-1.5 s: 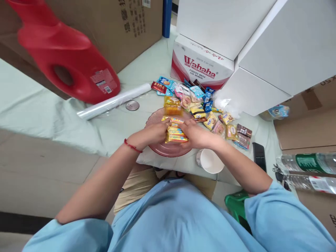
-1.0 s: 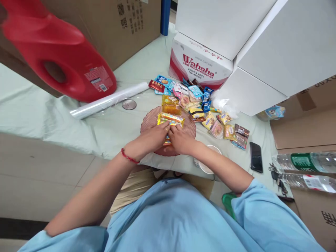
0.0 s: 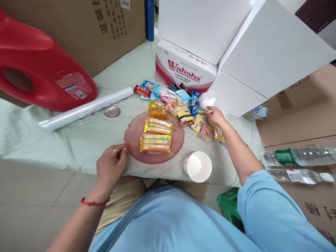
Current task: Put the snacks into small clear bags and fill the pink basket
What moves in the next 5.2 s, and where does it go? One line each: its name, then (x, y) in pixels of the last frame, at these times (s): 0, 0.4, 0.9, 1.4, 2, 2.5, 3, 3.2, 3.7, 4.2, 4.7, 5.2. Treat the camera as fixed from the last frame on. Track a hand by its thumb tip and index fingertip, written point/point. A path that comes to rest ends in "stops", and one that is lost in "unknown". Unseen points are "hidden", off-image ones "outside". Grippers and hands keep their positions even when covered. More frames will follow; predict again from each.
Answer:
pale pink snack packet: (207, 132) (207, 132) (206, 135) (162, 131) (137, 136) (142, 136) stops
yellow chocolate chip cookie packet: (198, 124) (198, 124) (198, 124) (198, 124) (198, 124) (198, 124) (198, 124) (197, 127) (210, 133) (151, 153) stops
left hand: (125, 150)/(129, 149) (131, 153)/(134, 153) (131, 153)/(134, 154) (131, 152)/(136, 152) (131, 152)/(136, 152) (131, 153)/(134, 154) (131, 153)/(133, 156) (131, 153)/(132, 157) (132, 153)/(134, 153) (133, 153)/(136, 153) (131, 153)/(132, 157) (131, 154)/(132, 158)
right hand: (208, 116)/(206, 111) (206, 132)/(206, 122) (207, 136)/(209, 134) (167, 130)/(165, 126) (142, 132)/(141, 127) (177, 111)/(174, 109) (200, 126)/(195, 116) (201, 131)/(198, 125) (209, 133)/(211, 132) (152, 151)/(158, 154) (176, 131)/(173, 125) (218, 133)/(220, 133)

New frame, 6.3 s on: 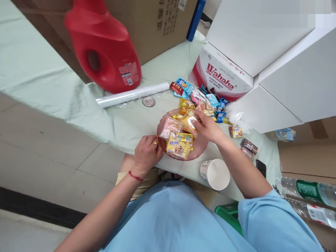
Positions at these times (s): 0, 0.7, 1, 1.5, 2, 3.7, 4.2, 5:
golden yellow pastry packet: (190, 122) (196, 144) (196, 150) (197, 145) (206, 140) stops
dark brown cocoa wafer packet: (249, 146) (249, 146) (249, 146) (249, 146) (247, 145) (174, 132) stops
brown and red snack packet: (247, 154) (247, 154) (247, 154) (247, 154) (247, 154) (247, 154) (247, 154) (239, 159)
left hand: (159, 143)/(160, 144) (160, 142)/(161, 143) (158, 143)/(162, 142) (158, 143)/(160, 142) (160, 142)/(159, 142) (168, 155)/(168, 140) (174, 148)/(182, 137) (174, 147)/(185, 137)
right hand: (192, 122)/(189, 116) (188, 139)/(192, 143) (183, 140)/(179, 140) (195, 147)/(193, 146) (251, 144)/(250, 141) (176, 133)/(181, 133) (194, 136)/(193, 140) (239, 160)/(239, 159)

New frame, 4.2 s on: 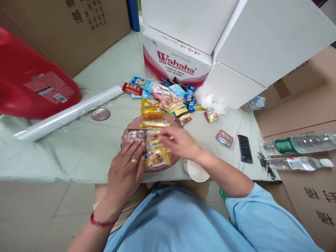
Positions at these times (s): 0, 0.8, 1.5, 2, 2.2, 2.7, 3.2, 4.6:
dark brown cocoa wafer packet: (136, 137) (142, 137) (132, 139) (131, 138) (128, 137) (133, 137) stops
brown and red snack packet: (225, 139) (223, 141) (164, 130) (155, 139) (157, 139) (160, 139) stops
yellow chocolate chip cookie packet: (212, 115) (212, 115) (212, 115) (212, 115) (212, 115) (211, 117) (213, 117) (144, 125)
left hand: (143, 158)/(147, 142) (143, 156)/(149, 142) (142, 159)/(146, 144) (145, 156)/(149, 142) (151, 152)/(155, 136) (155, 150)/(161, 138) stops
right hand: (158, 138)/(160, 142) (222, 142)/(223, 141) (163, 126)/(163, 114) (154, 136)/(155, 131) (156, 139)/(151, 131) (207, 114)/(205, 111) (213, 122)/(212, 115) (139, 120)/(135, 113)

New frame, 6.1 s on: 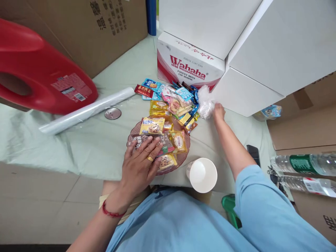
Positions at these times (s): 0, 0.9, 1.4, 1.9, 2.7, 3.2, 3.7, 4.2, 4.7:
pink translucent basket: (159, 145) (157, 144) (151, 145) (156, 147) (215, 167) (238, 129) (238, 122) stops
dark brown cocoa wafer packet: (139, 141) (234, 114) stops
white paper cup: (202, 175) (210, 148) hidden hidden hidden hidden hidden hidden hidden
clear plastic bag: hidden (207, 108) (207, 108) (207, 108) (207, 108) (207, 108) (207, 108) (218, 117) (195, 158)
left hand: (158, 156)/(165, 143) (135, 154)/(131, 149) (137, 149)/(135, 154) (148, 158)/(139, 153) (194, 170)/(189, 160) (135, 157)/(137, 155) (143, 151)/(144, 146) (140, 152)/(144, 148) (175, 173)/(172, 153)

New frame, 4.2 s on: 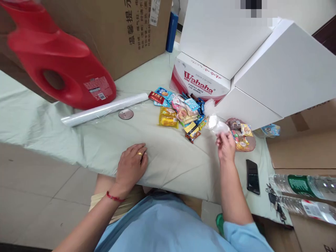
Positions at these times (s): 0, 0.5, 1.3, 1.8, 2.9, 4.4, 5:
clear plastic bag: (220, 129) (197, 165) (184, 175) (183, 170) (187, 164) (189, 151) (191, 153)
left hand: (145, 154)/(148, 150) (177, 177)/(176, 157) (176, 169)/(175, 173) (185, 176)/(181, 175) (161, 169)/(155, 170) (172, 130)/(171, 135) (177, 145)/(169, 144)
right hand: (218, 132)/(218, 134) (199, 171)/(195, 169) (192, 179)/(193, 176) (189, 177)/(188, 178) (210, 167)/(211, 166) (202, 175)/(195, 173) (190, 178)/(183, 175)

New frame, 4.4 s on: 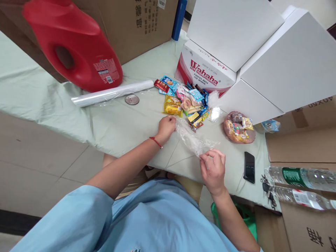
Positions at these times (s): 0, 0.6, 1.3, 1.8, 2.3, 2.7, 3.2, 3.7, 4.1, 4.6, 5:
clear plastic bag: (192, 139) (194, 140) (184, 142) (177, 142) (179, 147) (173, 144) (177, 145) stops
yellow packet with black stripe: (194, 118) (194, 118) (194, 118) (194, 118) (194, 118) (194, 118) (194, 118) (194, 118) (198, 123) (172, 147) (174, 148)
left hand: (177, 118)/(175, 122) (181, 131)/(174, 130) (173, 148)/(170, 149) (155, 149)/(153, 143) (156, 156)/(161, 156) (144, 145)/(141, 140) (172, 143)/(173, 140) (163, 150)/(167, 137) (161, 148)/(166, 137) (162, 147)/(166, 133) (162, 146)/(166, 133)
right hand: (203, 159)/(197, 157) (192, 162)/(185, 160) (210, 150)/(208, 146) (200, 148)/(202, 143) (199, 151)/(194, 145) (170, 173)/(166, 160) (171, 174)/(166, 162) (203, 134)/(196, 126) (199, 128)/(195, 116) (173, 152)/(172, 139) (210, 122)/(208, 116)

